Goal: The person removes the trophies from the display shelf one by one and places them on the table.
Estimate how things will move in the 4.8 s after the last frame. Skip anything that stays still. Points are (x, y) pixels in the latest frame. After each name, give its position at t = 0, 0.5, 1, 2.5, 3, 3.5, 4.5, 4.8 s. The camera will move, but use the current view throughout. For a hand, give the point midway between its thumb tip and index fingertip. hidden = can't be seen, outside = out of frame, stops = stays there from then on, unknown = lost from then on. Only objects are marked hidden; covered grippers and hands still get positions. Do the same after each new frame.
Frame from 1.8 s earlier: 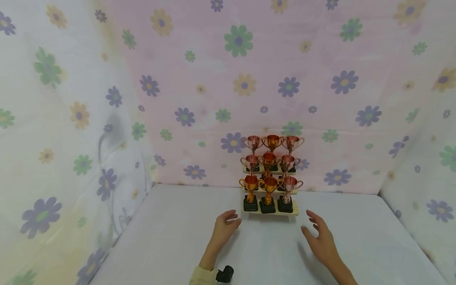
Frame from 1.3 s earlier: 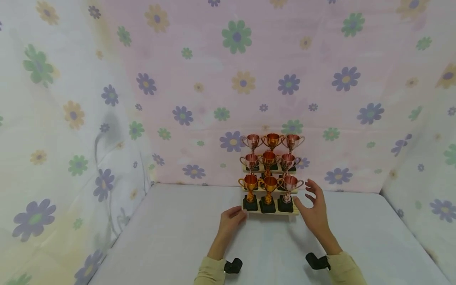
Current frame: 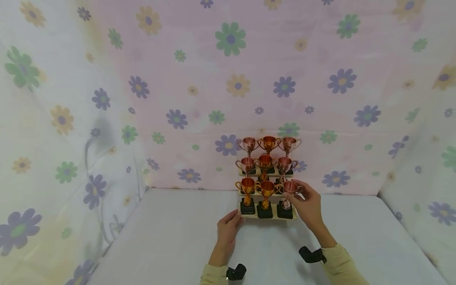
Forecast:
rose-copper trophy: (288, 199) (294, 202) (293, 203) (310, 192) stops
right hand: (283, 186) (291, 190) (289, 190) (309, 180) (308, 181) (309, 195) (274, 191) (265, 187)

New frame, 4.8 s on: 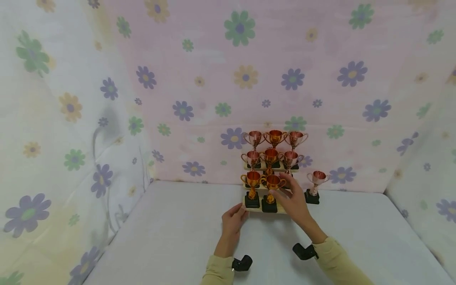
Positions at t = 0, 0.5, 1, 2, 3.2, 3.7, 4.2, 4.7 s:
gold trophy: (271, 193) (270, 193) (271, 196) (301, 213) (346, 207) (338, 192) stops
right hand: (270, 181) (266, 180) (266, 184) (299, 205) (345, 198) (338, 183) (334, 181) (335, 181)

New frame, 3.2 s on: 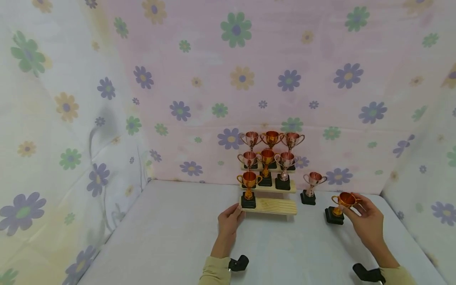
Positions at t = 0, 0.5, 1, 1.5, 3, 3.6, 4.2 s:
gold trophy: (341, 208) (334, 194) (332, 191) stops
right hand: (341, 200) (334, 184) (330, 182) (331, 182) (317, 224) (271, 199) (253, 185)

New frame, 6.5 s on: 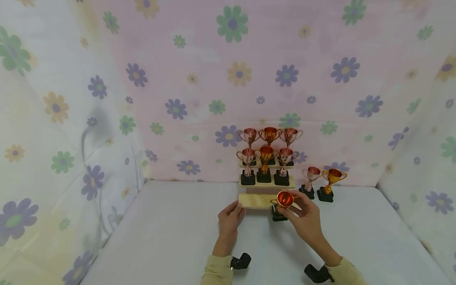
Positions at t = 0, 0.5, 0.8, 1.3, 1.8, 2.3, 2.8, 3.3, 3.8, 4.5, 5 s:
gold trophy: (282, 206) (309, 214) (325, 212) (347, 213) (357, 210) (355, 206) (353, 193) (351, 189) stops
right hand: (279, 201) (306, 208) (325, 206) (347, 205) (359, 202) (356, 197) (352, 184) (348, 179) (348, 180) (347, 181) (356, 199)

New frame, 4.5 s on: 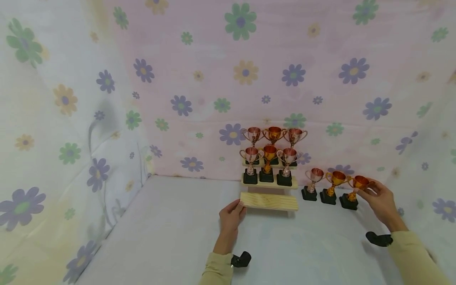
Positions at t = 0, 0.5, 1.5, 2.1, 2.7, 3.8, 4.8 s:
rose-copper trophy: (286, 166) (286, 166) (286, 166) (286, 166) (287, 168) (296, 191) (320, 206)
right hand: (351, 184) (360, 202) (299, 171) (286, 153) (283, 156) (291, 188) (316, 198)

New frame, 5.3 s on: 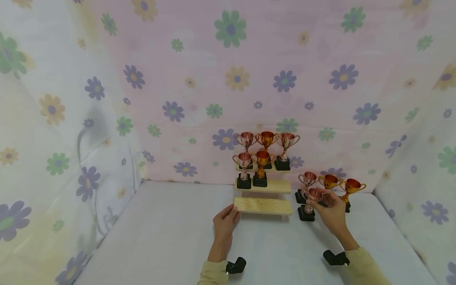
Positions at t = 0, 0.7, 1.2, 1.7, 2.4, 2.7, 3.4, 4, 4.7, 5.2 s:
gold trophy: (261, 169) (261, 169) (261, 169) (261, 169) (261, 169) (261, 169) (261, 168) (262, 168) (271, 174) (276, 199)
right hand: (308, 195) (306, 194) (306, 195) (308, 210) (280, 217) (273, 182) (260, 157) (258, 156) (267, 163) (272, 191)

